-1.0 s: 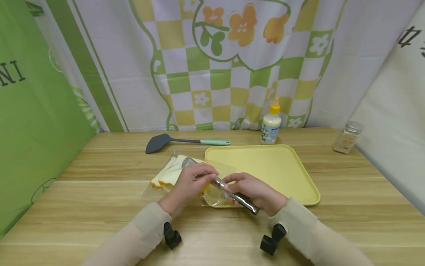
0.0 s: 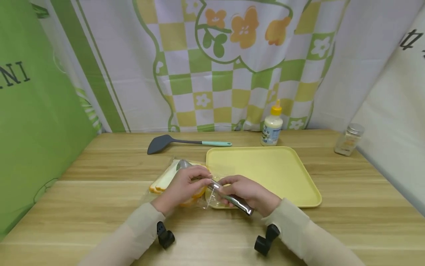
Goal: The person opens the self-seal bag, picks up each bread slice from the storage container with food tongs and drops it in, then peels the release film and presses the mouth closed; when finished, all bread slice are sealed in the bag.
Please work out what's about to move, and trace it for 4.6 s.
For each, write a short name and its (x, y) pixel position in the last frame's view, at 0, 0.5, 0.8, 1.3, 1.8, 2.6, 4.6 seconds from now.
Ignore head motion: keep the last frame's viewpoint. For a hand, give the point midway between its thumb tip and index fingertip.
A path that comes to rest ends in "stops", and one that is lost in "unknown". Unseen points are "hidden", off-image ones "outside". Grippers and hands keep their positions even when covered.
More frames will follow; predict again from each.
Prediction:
metal food tongs: (214, 186) (236, 195) (232, 194) (229, 199) (244, 195) (269, 185) hidden
clear self-seal bag: (186, 184) (188, 184) (190, 184) (191, 185) (190, 185) (187, 181) (178, 178)
bread slice: (169, 188) (172, 190) (171, 189) (171, 191) (174, 192) (178, 192) (165, 187)
left hand: (215, 179) (210, 177) (213, 176) (210, 172) (206, 170) (190, 160) (170, 155)
right hand: (219, 189) (239, 195) (235, 196) (232, 201) (248, 196) (282, 193) unknown

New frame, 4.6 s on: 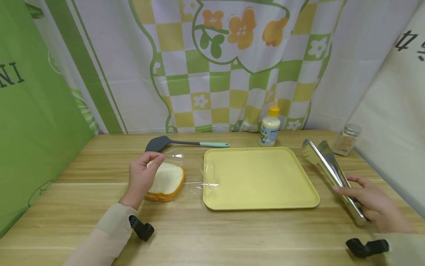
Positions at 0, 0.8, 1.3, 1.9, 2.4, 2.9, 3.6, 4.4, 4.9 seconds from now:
bread slice: (163, 180) (163, 181) (165, 180) (165, 180) (167, 177) (157, 176) stops
left hand: (167, 156) (172, 160) (170, 150) (207, 151) (215, 165) (215, 165) (215, 167) (214, 169) (216, 171)

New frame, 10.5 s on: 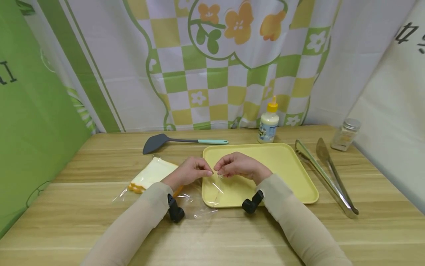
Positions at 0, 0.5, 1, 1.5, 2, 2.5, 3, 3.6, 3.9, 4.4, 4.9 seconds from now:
thin release film strip: hidden hidden hidden hidden hidden hidden hidden (221, 183) (222, 180) (227, 177) (233, 175)
left hand: (215, 173) (215, 173) (215, 173) (215, 173) (214, 173) (214, 173) (214, 173) (213, 170) (211, 166) (202, 155) (199, 153)
right hand: (221, 171) (221, 174) (222, 172) (222, 173) (223, 169) (222, 174) (223, 171) (232, 173) (238, 174) (249, 171) (264, 164)

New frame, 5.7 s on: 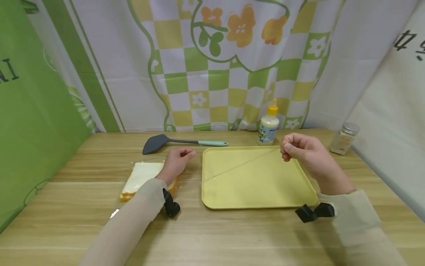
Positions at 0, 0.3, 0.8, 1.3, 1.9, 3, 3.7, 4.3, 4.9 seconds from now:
clear self-seal bag: (163, 186) (162, 186) (162, 185) (162, 185) (162, 185) (173, 148) (193, 142) (188, 153) (193, 155)
bread slice: (147, 179) (147, 179) (146, 178) (146, 178) (146, 178) (175, 156) (185, 155) (188, 161) (196, 163)
bread slice: hidden hidden hidden hidden hidden (169, 159) (182, 160) (188, 167) (196, 170)
thin release film strip: (242, 164) (241, 162) (254, 188) (263, 207) stops
left hand: (198, 153) (198, 154) (198, 154) (198, 154) (198, 153) (174, 97) (182, 87) (147, 122) (150, 119)
right hand: (285, 147) (286, 143) (285, 166) (297, 204) (303, 201) (259, 177) (242, 136) (223, 123) (236, 110)

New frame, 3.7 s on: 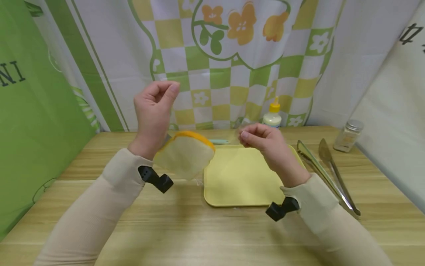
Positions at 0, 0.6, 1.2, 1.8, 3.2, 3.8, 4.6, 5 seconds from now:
clear self-seal bag: (194, 140) (190, 151) (194, 152) (199, 156) (205, 163) (205, 163) (206, 160) (205, 156)
bread slice: (186, 153) (190, 159) (197, 161) (199, 165) (204, 175) (203, 174) (204, 172) (206, 169)
bread slice: (183, 157) (190, 165) (197, 168) (199, 172) (203, 181) (203, 181) (204, 179) (205, 175)
left hand: (182, 85) (149, 121) (151, 117) (156, 123) (157, 141) (163, 138) (163, 137) (164, 133)
right hand: (242, 134) (224, 121) (236, 108) (246, 110) (261, 124) (257, 125) (259, 122) (245, 100)

